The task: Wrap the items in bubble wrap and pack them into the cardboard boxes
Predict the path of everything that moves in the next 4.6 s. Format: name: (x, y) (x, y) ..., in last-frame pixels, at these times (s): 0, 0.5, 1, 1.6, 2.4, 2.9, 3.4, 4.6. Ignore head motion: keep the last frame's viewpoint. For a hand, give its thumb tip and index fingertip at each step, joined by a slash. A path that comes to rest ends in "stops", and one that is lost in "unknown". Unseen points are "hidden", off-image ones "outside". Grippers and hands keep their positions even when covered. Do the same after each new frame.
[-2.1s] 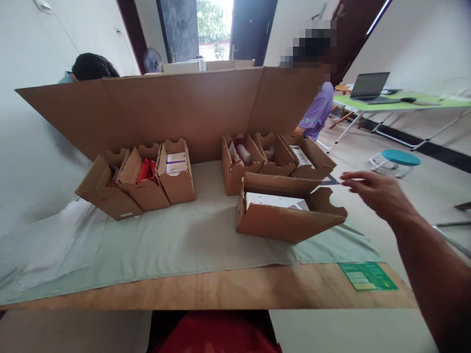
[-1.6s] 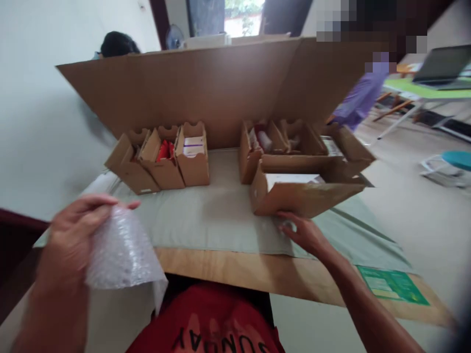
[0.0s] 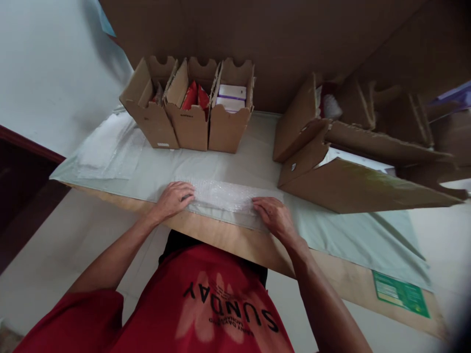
large bubble wrap sheet: (223, 200) (241, 204) (226, 193) (223, 193) (227, 200) (229, 208) (246, 206) (232, 202)
left hand: (193, 196)/(195, 198) (207, 187)/(213, 187) (211, 204)/(213, 198) (204, 189)/(206, 176) (193, 216)/(191, 215) (219, 224)/(233, 221) (219, 214)/(220, 216) (186, 190)/(182, 183)
right hand: (255, 203)/(249, 205) (263, 181)/(260, 186) (234, 203)/(233, 193) (248, 200)/(249, 188) (274, 228)/(269, 225) (288, 228)/(282, 226) (286, 227)/(282, 232) (288, 211)/(292, 206)

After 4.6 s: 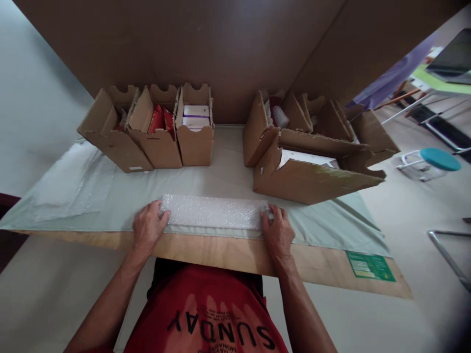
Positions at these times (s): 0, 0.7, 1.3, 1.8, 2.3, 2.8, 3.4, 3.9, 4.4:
large bubble wrap sheet: (213, 213) (216, 214) (244, 230) (231, 204) (234, 197) (230, 186) (230, 194) (226, 193) (229, 202)
left hand: (165, 210)/(160, 204) (167, 211)/(161, 203) (200, 178)/(202, 178) (230, 158)/(230, 153) (203, 230)/(228, 214) (216, 212)/(216, 218) (215, 209)/(216, 211) (211, 211)/(211, 198) (211, 221)/(216, 221)
right hand: (265, 212)/(268, 206) (265, 211)/(266, 210) (276, 256)/(288, 236) (237, 240)/(230, 234) (239, 233)/(233, 229) (249, 231)/(260, 203) (237, 209)/(235, 211) (234, 215)/(235, 202) (230, 225)/(227, 218)

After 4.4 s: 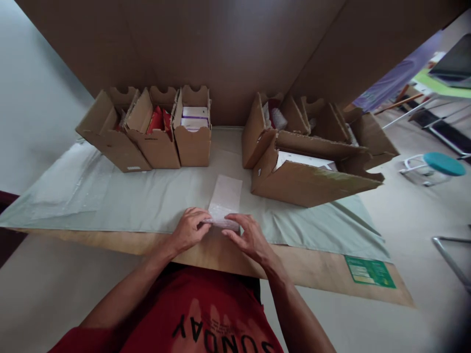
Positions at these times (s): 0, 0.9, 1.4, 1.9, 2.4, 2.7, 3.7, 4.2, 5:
cardboard box holding a white carton with brown squares: (311, 172) (311, 172) (311, 172) (311, 172) (311, 172) (311, 172) (311, 172) (311, 172) (256, 194)
large bubble wrap sheet: (225, 203) (225, 214) (222, 207) (234, 229) (425, 174) (368, 168) hidden hidden (296, 204)
left hand: (206, 222)/(212, 222) (208, 219)/(213, 214) (207, 214)/(205, 209) (226, 231)/(228, 220) (235, 228)/(240, 221) (235, 231)/(241, 231) (236, 229)/(242, 230) (240, 223)/(249, 216) (221, 213)/(216, 198)
right hand: (225, 226)/(223, 220) (230, 220)/(226, 213) (231, 216)/(223, 209) (244, 236)/(243, 213) (458, 169)/(453, 157) (383, 155)/(384, 155) (348, 169)/(341, 174) (408, 170)/(399, 178) (295, 218)/(291, 211)

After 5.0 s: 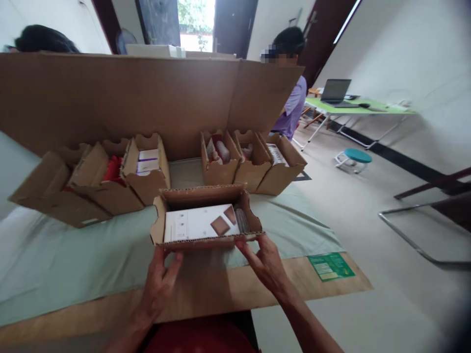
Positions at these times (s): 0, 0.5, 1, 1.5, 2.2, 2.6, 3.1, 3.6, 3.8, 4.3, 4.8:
cardboard box holding a white carton with brown squares: (206, 220) (199, 241) (205, 228) (201, 223) (193, 198) (194, 198) (189, 173) (190, 163) (191, 162) (192, 162) (188, 161)
large bubble wrap sheet: (242, 220) (237, 239) hidden hidden hidden hidden hidden hidden hidden hidden hidden
left hand: (179, 247)/(176, 231) (157, 269)/(161, 253) (173, 271)/(165, 247) (165, 246)/(166, 235) (187, 240)/(182, 221) (185, 243)/(182, 230) (191, 212)/(175, 194) (191, 197)/(176, 183) (193, 199)/(177, 185) (193, 200)/(182, 183) (195, 264)/(197, 238)
right hand: (241, 234)/(241, 227) (233, 256)/(237, 244) (232, 242)/(236, 237) (226, 248)/(231, 239) (194, 266)/(193, 242) (208, 237)/(213, 217) (208, 214)/(212, 197) (218, 198)/(217, 187) (222, 171)/(223, 158) (223, 172)/(226, 164) (179, 226)/(185, 222)

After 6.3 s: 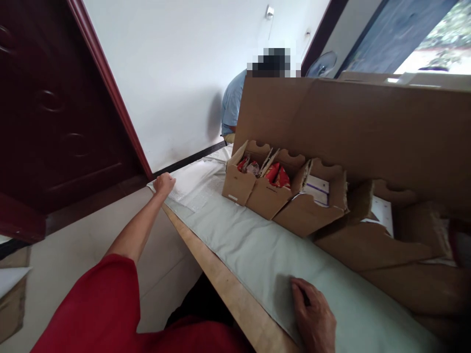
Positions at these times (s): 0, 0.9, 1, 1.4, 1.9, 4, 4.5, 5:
small bubble wrap sheet: (188, 180) (226, 233) (233, 242) (273, 296) outside hidden hidden (325, 326)
translucent white wrap sheet: hidden (188, 178) (188, 178) (188, 178) (188, 178) hidden hidden (204, 187)
left hand: (177, 177)/(174, 178) (225, 198)/(222, 203) (232, 204)/(229, 209) (283, 250)/(279, 265) (280, 259)/(268, 262) unknown
right hand: (293, 284)/(289, 281) (265, 277)/(289, 250) (261, 277)/(291, 249) (307, 347)/(326, 304) (365, 338)/(347, 324) unknown

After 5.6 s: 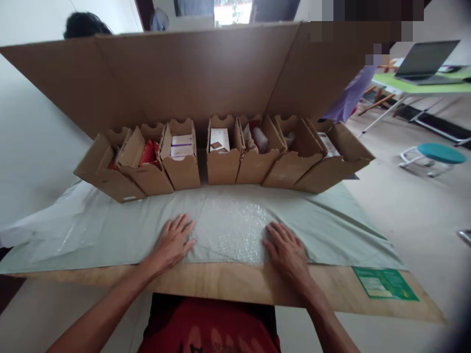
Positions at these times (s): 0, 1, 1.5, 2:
small bubble wrap sheet: (230, 230) (234, 231) (236, 238) (232, 257)
left hand: (190, 238)/(192, 223) (221, 264)/(222, 238) (207, 247)/(211, 250) (206, 240)/(210, 223)
right hand: (268, 237)/(266, 226) (252, 262)/(245, 250) (264, 258)/(260, 263) (259, 256)/(259, 239)

